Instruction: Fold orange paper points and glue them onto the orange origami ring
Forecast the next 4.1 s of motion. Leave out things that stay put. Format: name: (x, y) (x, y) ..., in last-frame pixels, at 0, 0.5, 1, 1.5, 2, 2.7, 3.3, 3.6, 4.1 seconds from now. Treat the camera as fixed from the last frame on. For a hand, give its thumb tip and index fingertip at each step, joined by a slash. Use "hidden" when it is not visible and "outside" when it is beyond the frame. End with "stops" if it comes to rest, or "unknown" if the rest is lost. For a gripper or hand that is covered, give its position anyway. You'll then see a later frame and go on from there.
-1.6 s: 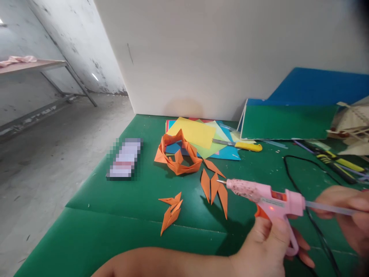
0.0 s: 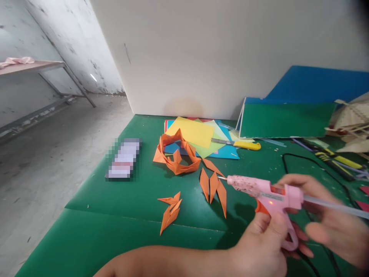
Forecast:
pink hot glue gun with glue stick: (273, 198) (265, 182) (277, 163) (245, 171) (240, 178) (237, 186) stops
small folded orange paper point: (166, 200) (166, 200) (167, 200) (169, 199) (182, 183) (187, 183) stops
left hand: (275, 214)/(287, 225) (297, 250)/(280, 223) (193, 192)/(209, 185) (170, 201)/(172, 197) (189, 184)/(186, 184) (190, 174)/(187, 178) stops
right hand: (283, 229)/(270, 192) (263, 200)/(255, 200) (274, 176)/(266, 181) (237, 185)/(238, 189) (226, 191)/(233, 194) (227, 198)/(232, 205) (229, 197)/(235, 206) stops

